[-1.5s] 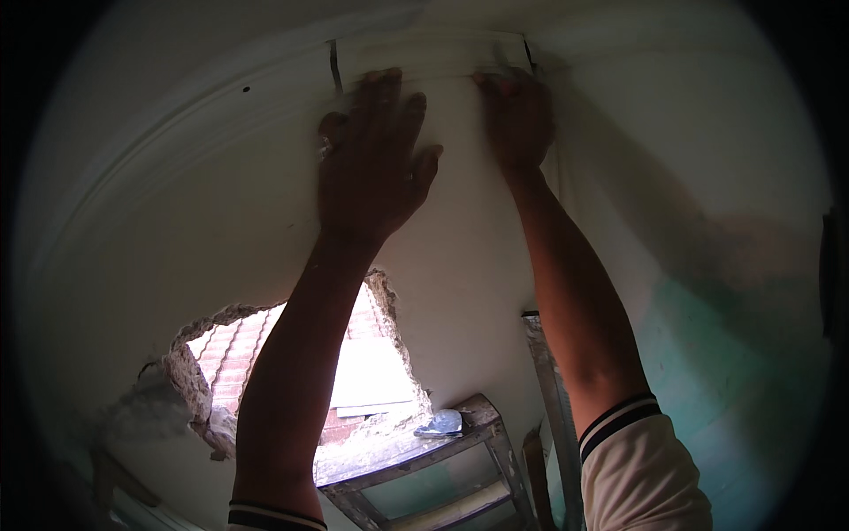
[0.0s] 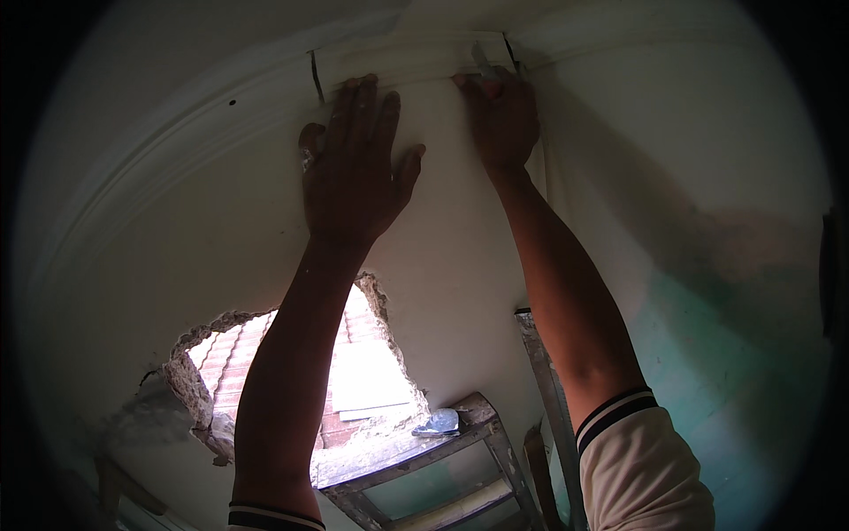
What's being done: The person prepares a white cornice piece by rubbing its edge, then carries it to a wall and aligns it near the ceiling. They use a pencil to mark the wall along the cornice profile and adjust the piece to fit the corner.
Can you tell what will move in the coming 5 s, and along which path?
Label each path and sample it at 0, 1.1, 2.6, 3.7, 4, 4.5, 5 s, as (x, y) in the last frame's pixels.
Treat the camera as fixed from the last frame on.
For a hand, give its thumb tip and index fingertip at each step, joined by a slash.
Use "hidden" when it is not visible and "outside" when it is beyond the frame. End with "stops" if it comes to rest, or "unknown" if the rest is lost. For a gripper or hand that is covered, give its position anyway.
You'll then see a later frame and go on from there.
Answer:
left hand: (414, 148)/(392, 97) (416, 143)/(388, 88) (413, 142)/(384, 89) (426, 108)/(414, 62) (423, 105)/(408, 60) (428, 103)/(403, 59) (424, 102)/(410, 58)
right hand: (457, 82)/(487, 83) (462, 88)/(492, 74) (786, 446)/(795, 427) unknown

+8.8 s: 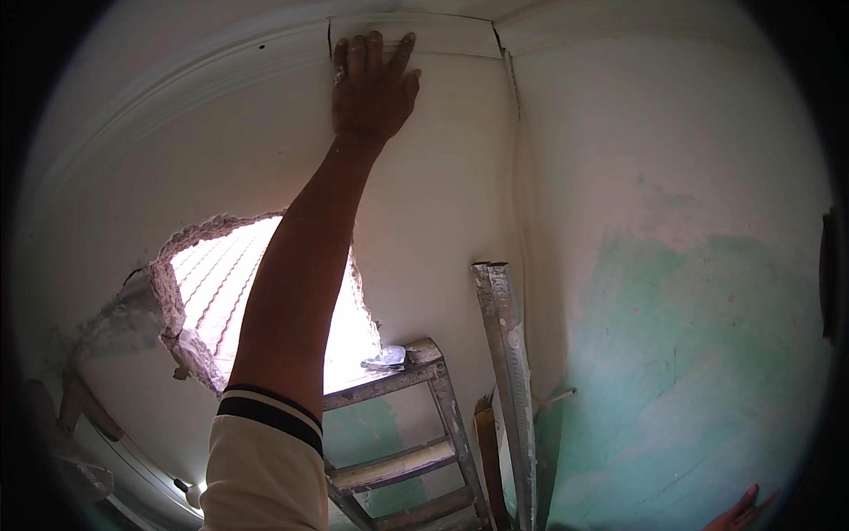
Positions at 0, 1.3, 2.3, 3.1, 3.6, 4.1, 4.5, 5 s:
white cornice piece: (414, 35) (415, 35) (416, 41) (413, 513) outside outside hidden outside
red-handled utility knife: hidden (523, 73) (497, 42) (523, 521) (642, 474) (646, 474) (632, 471) outside
left hand: (416, 71)/(414, 34) (420, 72)/(413, 35) (426, 79)/(411, 67) (432, 504)/(440, 487) outside outside unknown

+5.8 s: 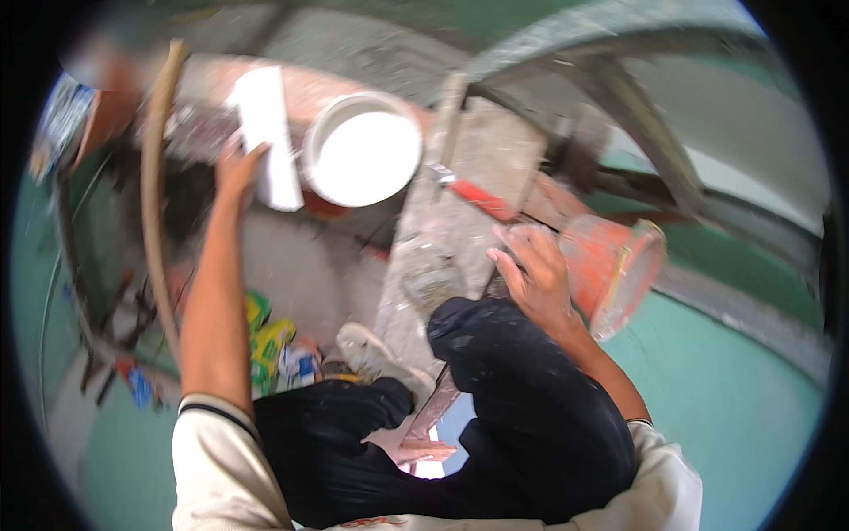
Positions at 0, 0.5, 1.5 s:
white cornice piece: (269, 137) (261, 115) (247, 163)
white tub of plaster: (362, 150) (362, 150) (390, 102)
left hand: (266, 144)/(254, 132) (279, 139)/(275, 148) (365, 155)/(339, 108)
right hand: (505, 249)/(510, 223) (602, 281)/(602, 271) (434, 191)/(424, 155)

